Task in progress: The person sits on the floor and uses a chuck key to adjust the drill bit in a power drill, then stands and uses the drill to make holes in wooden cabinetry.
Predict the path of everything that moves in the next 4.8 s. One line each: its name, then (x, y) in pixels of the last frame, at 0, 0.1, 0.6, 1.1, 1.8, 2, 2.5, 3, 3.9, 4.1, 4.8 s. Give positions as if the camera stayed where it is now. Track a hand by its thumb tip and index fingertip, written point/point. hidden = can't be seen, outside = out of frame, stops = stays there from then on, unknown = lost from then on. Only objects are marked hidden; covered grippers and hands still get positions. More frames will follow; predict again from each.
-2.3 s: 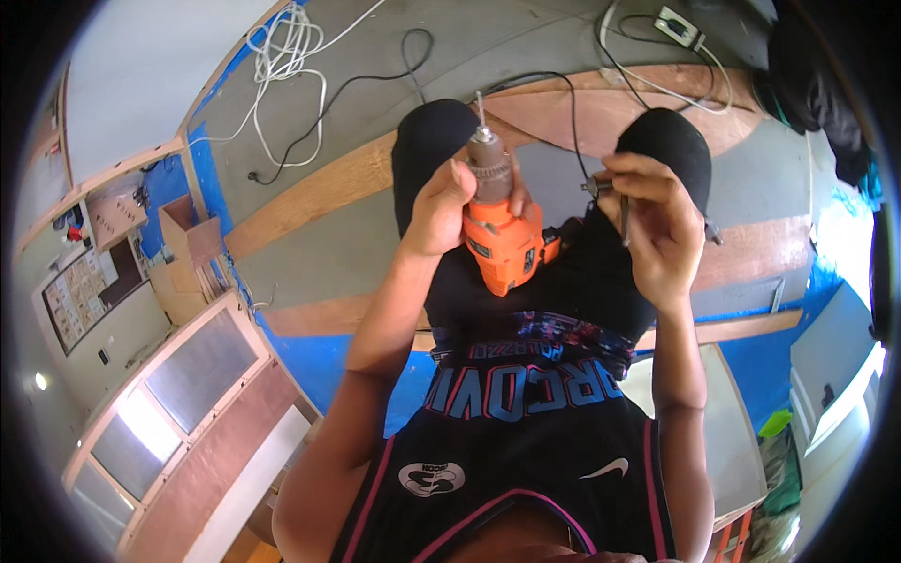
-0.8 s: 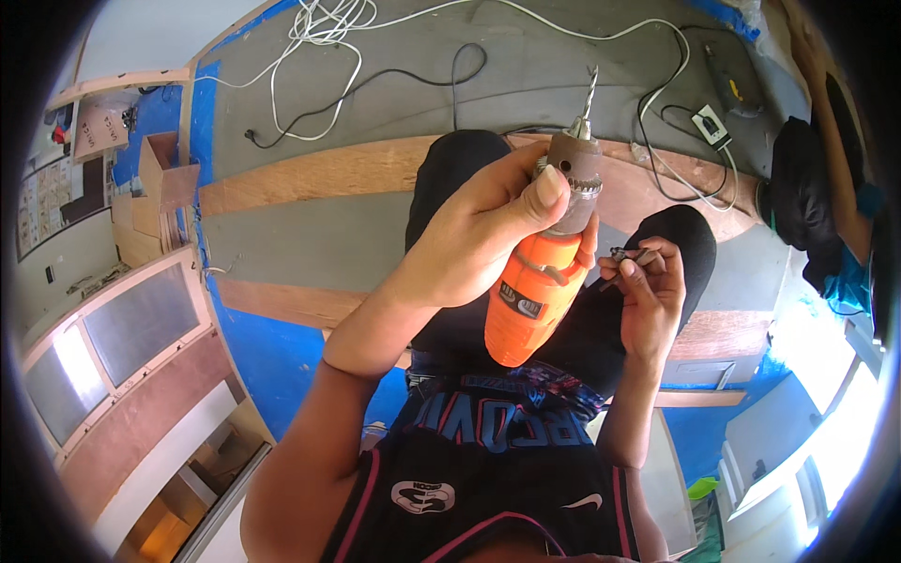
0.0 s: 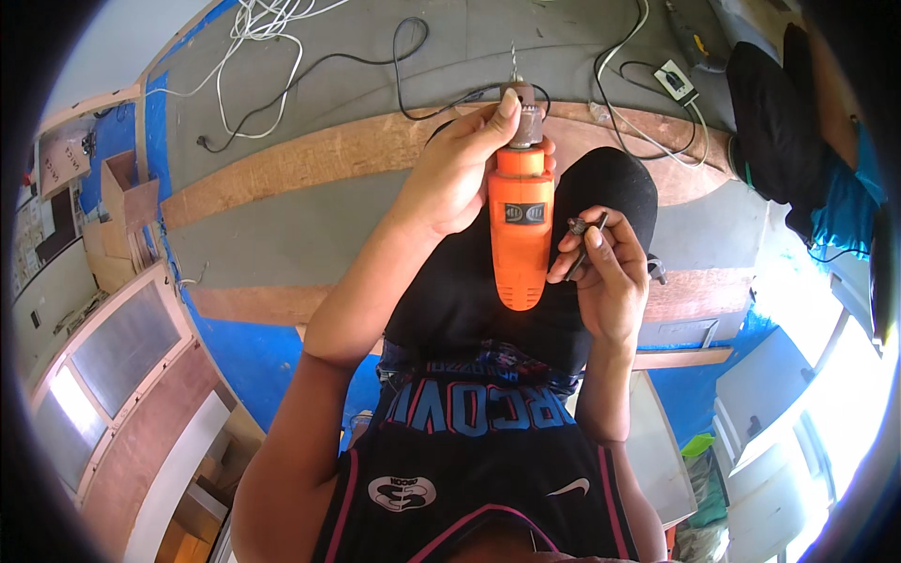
orange power drill: (522, 211) (528, 210) (546, 208) (566, 255) (468, 286) (432, 284) (435, 357) (492, 350) (551, 321) (558, 323) (568, 304)
metal chuck key: (586, 239) (580, 236) (594, 230) (653, 252) (556, 268) (560, 264) (567, 256) (626, 275) (672, 296) (665, 289) (670, 321)
left hand: (505, 97)/(548, 120) (503, 95)/(551, 117) (541, 103)/(578, 119) (605, 222)/(611, 201) (413, 135)/(506, 168) (354, 157)/(442, 171) (428, 322)/(508, 257) (527, 342)/(557, 278) (606, 360)/(610, 291) (607, 361)/(612, 292) (615, 338)/(625, 281)
right hand: (601, 231)/(588, 214) (596, 228)/(583, 212) (609, 221)/(596, 209) (673, 247)/(662, 236) (527, 346)/(527, 270) (485, 317)/(494, 262) (544, 295)/(548, 266) (635, 308)/(629, 283) (632, 311)/(642, 304) (638, 309)/(646, 304) (662, 321)/(674, 301)

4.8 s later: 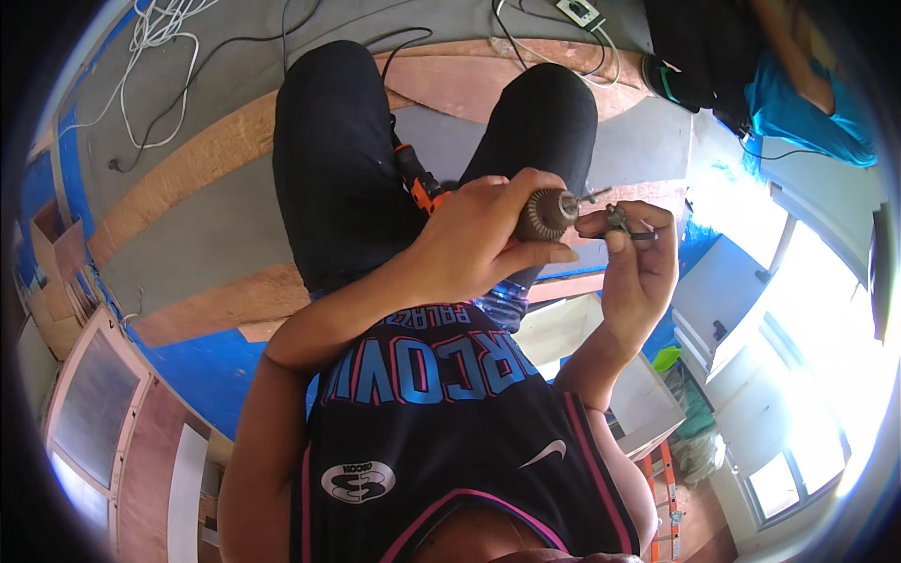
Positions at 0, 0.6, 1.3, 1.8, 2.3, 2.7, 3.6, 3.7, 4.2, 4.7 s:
orange power drill: (496, 228) (500, 175) (497, 177) (516, 174) (520, 189) (524, 180) (530, 170) (528, 170) (533, 170) (547, 171)
metal chuck key: (625, 225) (582, 160) (546, 152) (558, 155) (550, 147) (545, 139) (555, 160) (559, 169) (583, 165) (589, 167)
left hand: (562, 257)/(559, 187) (519, 114)/(535, 115) (528, 164)/(523, 134) (541, 152)/(527, 137) (539, 146)/(518, 146) (534, 128)/(513, 135) (556, 178)/(520, 143) (561, 197)/(530, 149) (561, 205)/(538, 151) (588, 236)/(562, 166)
right hand: (616, 227)/(624, 202) (588, 168)/(580, 146) (563, 176)/(535, 136) (576, 164)/(553, 130) (553, 170)/(544, 152) (559, 163)/(536, 144) (560, 165)/(550, 143) (557, 166)/(551, 146) (591, 172)/(570, 136) (601, 163)/(579, 144)

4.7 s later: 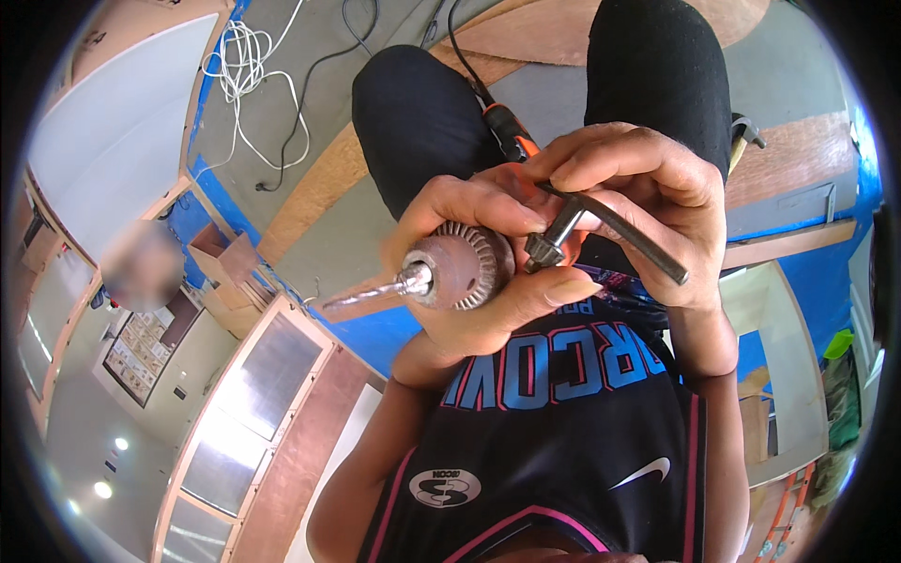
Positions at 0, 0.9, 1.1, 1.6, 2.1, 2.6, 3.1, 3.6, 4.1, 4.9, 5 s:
orange power drill: (507, 239) (532, 242) (536, 246) (551, 216) (512, 247) (562, 217) (561, 228) (555, 244) (563, 218) (543, 212) (542, 220)
metal chuck key: (580, 214) (612, 295) (614, 297) (629, 264) (578, 202) (631, 186) (642, 236) (635, 238) (692, 224) hidden hidden
left hand: (588, 310)/(525, 230) (578, 333)/(545, 301) (582, 337)/(546, 306) (594, 310)/(564, 275) (580, 268)/(541, 196) (652, 256)/(590, 136) (620, 245)/(602, 152) (541, 223)/(613, 163) (669, 224)/(659, 194) (661, 258)/(632, 215) (659, 264)/(630, 225)
right hand: (597, 205)/(568, 175) (611, 267)/(609, 283) (610, 270)/(612, 290) (626, 226)/(621, 246) (596, 216)/(582, 206) (642, 178)/(634, 186) (672, 204)/(636, 226) (651, 221)/(613, 211) (721, 172)/(686, 209) (710, 169)/(684, 212) (706, 180)/(679, 220)

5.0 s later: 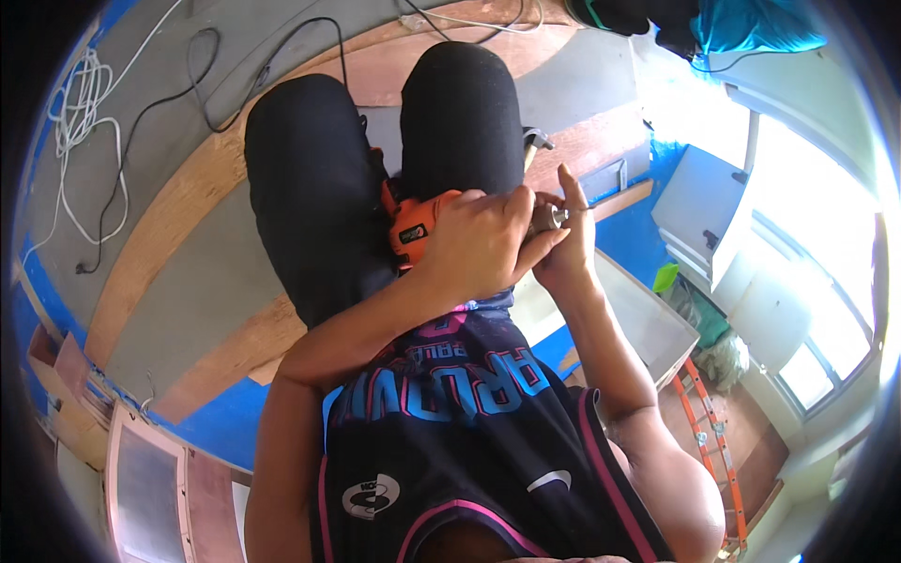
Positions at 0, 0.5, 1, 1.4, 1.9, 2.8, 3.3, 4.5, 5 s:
orange power drill: (436, 228) (444, 226) (451, 212) (426, 221) (441, 217) (421, 213) (359, 152) (365, 187) outside
metal chuck key: hidden hidden hidden hidden hidden hidden (367, 58) (396, 82) hidden
claw hammer: (531, 151) (531, 151) (531, 151) (531, 151) (531, 151) (531, 151) (531, 151) (554, 138) (551, 156)
left hand: (559, 236)/(524, 212) (564, 243)/(530, 222) (563, 227)/(531, 210) (555, 232)/(513, 210) (564, 218)/(521, 207) (555, 172)/(511, 171) (317, 4)/(343, 45) (376, 61)/(369, 79) unknown
right hand: (566, 170)/(552, 204) (570, 184)/(544, 217) (555, 159)/(529, 207) (530, 183)/(527, 185) (538, 198)/(540, 186) (543, 149)/(517, 150) (600, 131)/(605, 119) (555, 152)/(571, 141) (551, 157)/(562, 164)

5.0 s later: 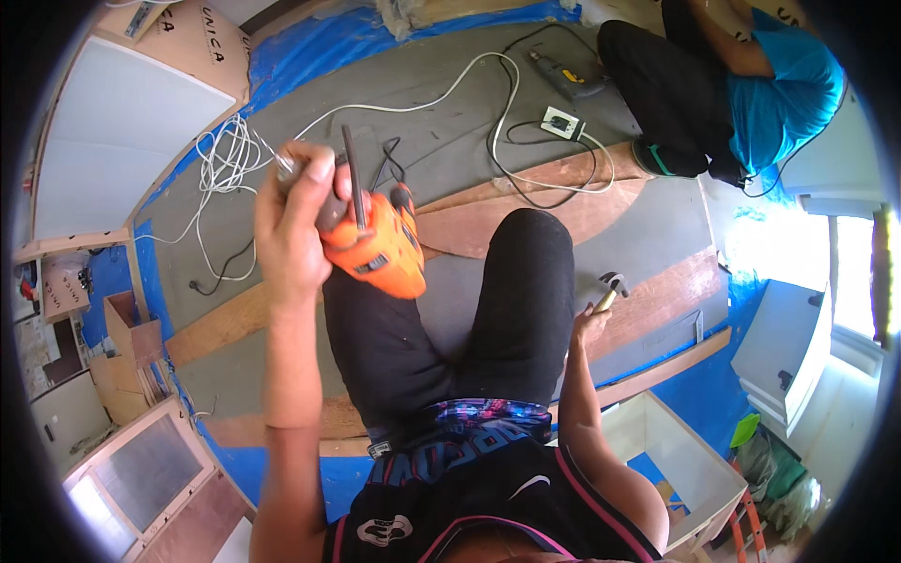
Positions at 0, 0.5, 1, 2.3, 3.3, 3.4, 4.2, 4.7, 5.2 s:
orange power drill: (369, 239) (436, 145) (487, 132) (359, 133) (349, 143) (344, 148) (353, 158) (355, 151) (356, 159)
metal chuck key: (353, 183) (461, 82) (517, 120) (459, 119) (426, 139) (426, 134) (436, 100) (425, 110) (417, 121)
claw hammer: (604, 303) (582, 313) (609, 278) (609, 278) (609, 278) (609, 278) (609, 278) hidden hidden
left hand: (319, 159)/(332, 167) (455, 46)/(449, 62) (515, 85)/(499, 94) (260, 96)/(279, 97) (260, 96)/(278, 103) (261, 101)/(277, 108) (318, 113)/(326, 118) (324, 101)/(341, 114) (335, 151)/(327, 161)
right hand: (594, 303)/(604, 309) (603, 282)/(618, 280) (516, 82)/(507, 94) (457, 103)/(454, 103) (433, 134)/(427, 140) (431, 128)/(423, 133) (475, 112)/(456, 96) (476, 98)/(462, 92) (495, 140)/(491, 130)

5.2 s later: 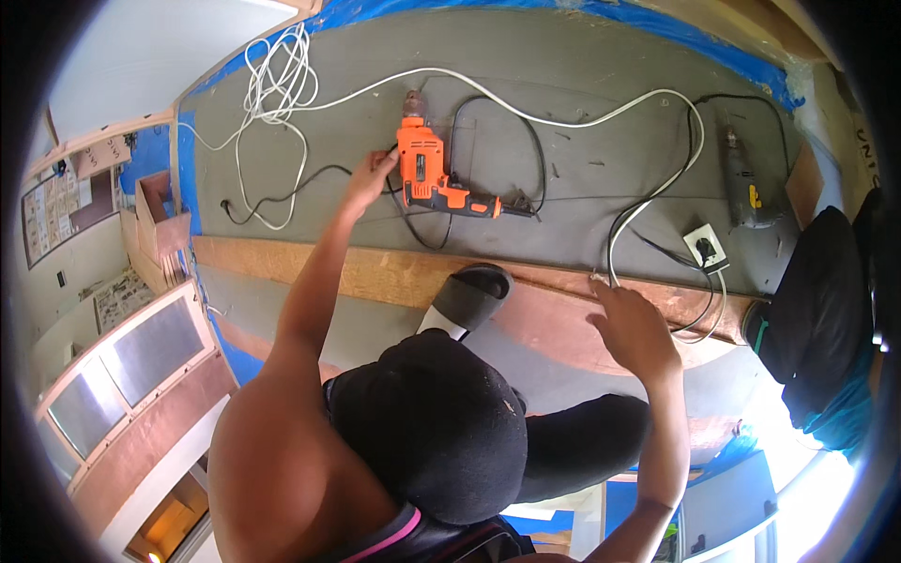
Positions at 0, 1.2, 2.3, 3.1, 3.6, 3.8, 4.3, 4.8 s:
orange power drill: (425, 169) (279, 316) (326, 247) (327, 247) (341, 236) (344, 239) (362, 235) (402, 220)
metal chuck key: (518, 205) (330, 340) (425, 294) (406, 289) (426, 281) (435, 288) (466, 297) (521, 320)
black drill cord plug: (225, 205) (225, 205) (529, 168) (696, 275) (711, 255) (708, 252) stops
left hand: (398, 155)/(388, 151) (277, 309)/(262, 291) (323, 250)/(328, 232) (319, 244)/(324, 224) (332, 232)/(339, 212) (335, 237)/(342, 218) (354, 233)/(359, 209) (401, 221)/(401, 190)
right hand: (597, 322)/(605, 296) (383, 211)/(391, 194) (531, 188)/(536, 171) (700, 269)/(705, 272) (709, 250)/(717, 256) (707, 255)/(712, 261) (709, 245)/(717, 258) (707, 252)/(717, 255)

